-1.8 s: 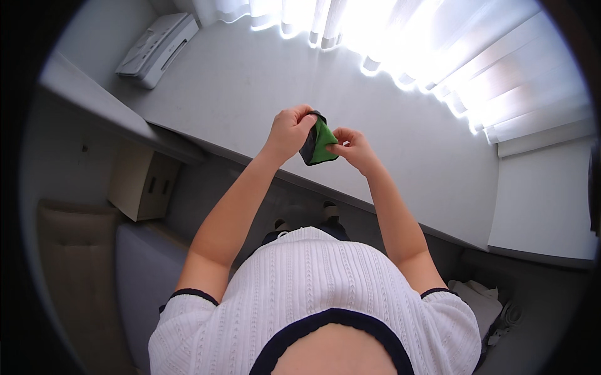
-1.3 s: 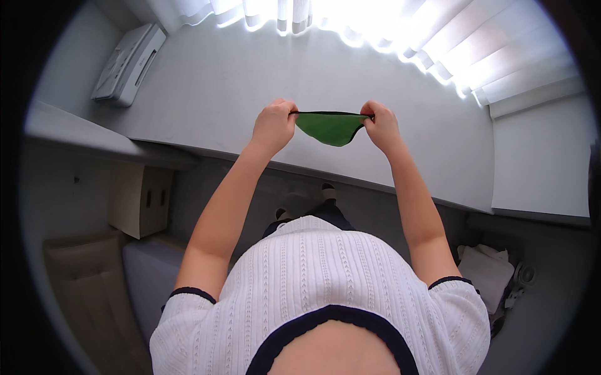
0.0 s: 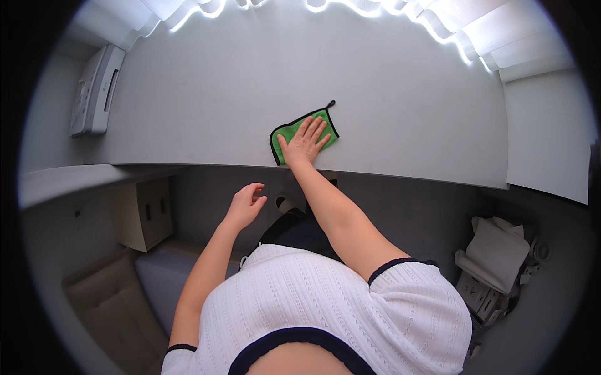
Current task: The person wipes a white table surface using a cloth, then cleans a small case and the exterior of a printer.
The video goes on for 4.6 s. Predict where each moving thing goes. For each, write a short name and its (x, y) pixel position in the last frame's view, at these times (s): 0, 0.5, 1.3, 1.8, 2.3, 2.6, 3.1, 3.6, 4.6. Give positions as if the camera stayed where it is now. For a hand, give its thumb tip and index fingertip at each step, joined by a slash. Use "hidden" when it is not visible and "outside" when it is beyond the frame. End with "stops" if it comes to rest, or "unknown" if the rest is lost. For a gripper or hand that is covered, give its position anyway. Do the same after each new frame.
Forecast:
green cloth with black trim: (303, 136) (368, 134) (252, 139) (197, 139) (322, 133) (374, 128) (225, 105) (242, 106) (254, 138)
left hand: (266, 197)/(263, 185) (270, 198)/(267, 187) (249, 224)/(246, 215) (232, 237)/(228, 231) (263, 205)/(259, 197) (268, 210)/(265, 201) (246, 232)/(242, 226) (247, 235)/(244, 230) (253, 233)/(251, 228)
right hand: (286, 134)/(315, 118) (376, 130)/(369, 116) (234, 156)/(247, 127) (190, 155)/(192, 130) (311, 146)/(325, 125) (359, 126)/(380, 117) (215, 119)/(219, 97) (240, 117)/(235, 100) (240, 158)/(253, 130)

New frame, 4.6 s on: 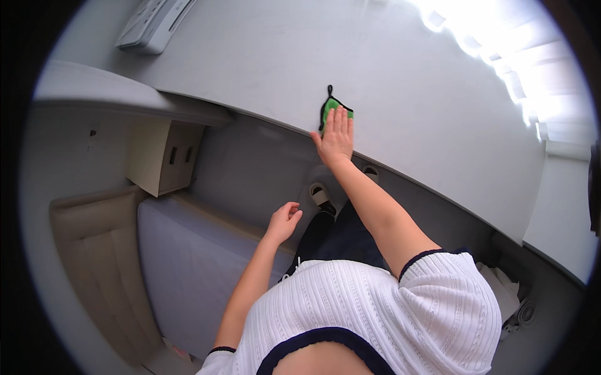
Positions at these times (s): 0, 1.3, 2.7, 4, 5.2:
green cloth with black trim: (336, 116) (453, 144) (463, 121) (455, 91) (423, 42)
left hand: (301, 213)/(298, 206) (329, 104)/(316, 80) (340, 79)/(324, 53) (336, 83)/(316, 55) (332, 85)/(314, 57)
right hand: (313, 131)/(337, 108) (443, 140)/(461, 137) (453, 116)/(469, 115) (447, 85)/(463, 85) (411, 41)/(422, 34)

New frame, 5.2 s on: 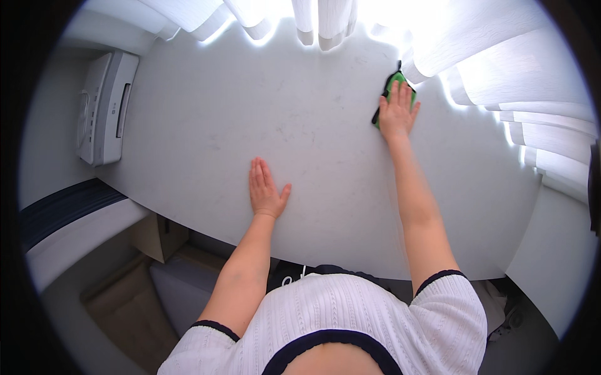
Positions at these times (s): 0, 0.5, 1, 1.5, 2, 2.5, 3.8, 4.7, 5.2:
green cloth with black trim: (395, 96) (409, 93) (292, 62) (444, 91) (390, 47) (279, 57) (250, 170) (249, 210) (241, 207)
left hand: (287, 185)/(260, 160) (318, 157)/(308, 121) (317, 167)/(308, 126) unknown
right hand: (380, 98)/(395, 82) (407, 81)/(421, 70) (281, 64)/(288, 43) (443, 77)/(449, 81) (378, 40)/(374, 27) (270, 46)/(269, 30) (259, 181)/(243, 163) (243, 234)/(244, 205) (238, 233)/(232, 205)

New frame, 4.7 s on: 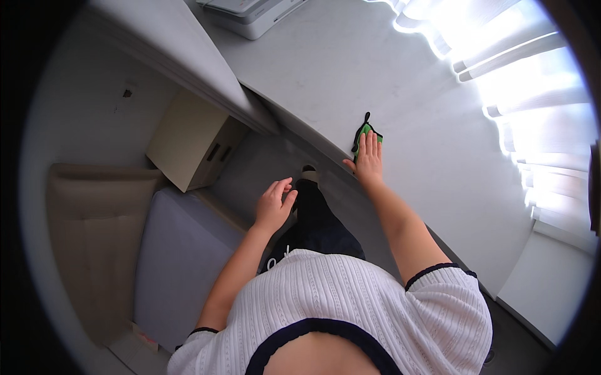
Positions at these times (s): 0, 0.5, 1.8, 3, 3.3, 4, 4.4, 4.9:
green cloth with black trim: (367, 140) (353, 137) (439, 206) (441, 199) (418, 147) (420, 140) (455, 173) (386, 105)
left hand: (295, 191)/(291, 180) (344, 195)/(341, 186) (372, 199)/(370, 190) (391, 182)/(386, 166) (382, 179)/(376, 167) (391, 178)/(384, 168) (405, 178)/(398, 168) (388, 176)/(380, 168)
right hand: (344, 160)/(365, 134) (335, 160)/(348, 131) (431, 200)/(445, 203) (434, 189)/(450, 193) (405, 142)/(422, 134) (428, 127)/(428, 126) (449, 170)/(464, 170) (379, 105)/(390, 89)

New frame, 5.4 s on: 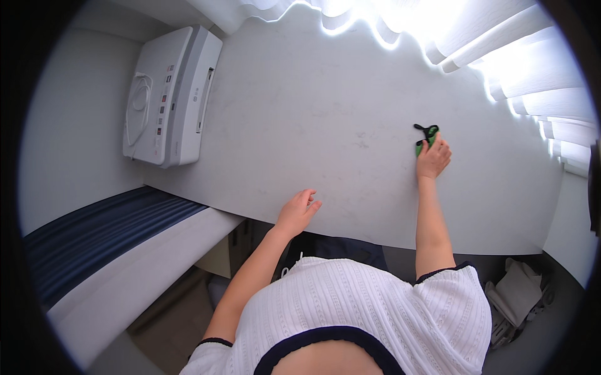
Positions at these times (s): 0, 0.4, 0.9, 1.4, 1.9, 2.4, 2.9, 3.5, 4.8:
green cloth with black trim: (428, 140) (340, 98) (349, 92) (389, 75) (310, 81) (431, 81) (292, 71) (413, 47) hidden
left hand: (318, 203)/(312, 193) (306, 193)/(301, 186) (304, 189)/(298, 182) (316, 183)/(311, 175) (307, 162)/(299, 134) (301, 142)/(334, 97) (307, 134)/(326, 108) (302, 137)/(337, 99) (300, 145)/(334, 105)
right hand: (422, 141)/(436, 132) (327, 110)/(332, 90) (348, 99)/(351, 84) (384, 82)/(392, 68) (313, 90)/(307, 73) (422, 81)/(439, 75) (293, 78)/(287, 59) (402, 45)/(417, 38) (393, 20)/(403, 11)

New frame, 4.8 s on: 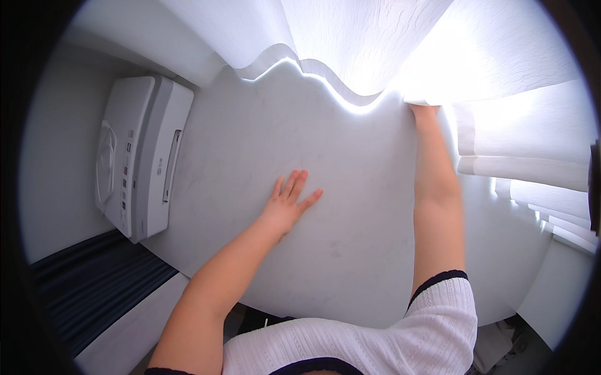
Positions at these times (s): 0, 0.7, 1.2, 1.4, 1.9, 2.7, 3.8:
green cloth with black trim: hidden (253, 122) (251, 119) (249, 118) (247, 115) (247, 139) (214, 82)
left hand: (273, 231)/(316, 191) (283, 219)/(323, 190) (286, 217)/(328, 193) (288, 216)/(329, 192) (293, 216)/(331, 191) (296, 214)/(332, 189) (302, 214)/(334, 195)
right hand: (408, 80)/(422, 68) (258, 130)/(249, 110) (314, 48)/(317, 38) (291, 43)/(295, 35) (257, 121)/(245, 113) (254, 145)/(237, 133) (215, 86)/(206, 76)

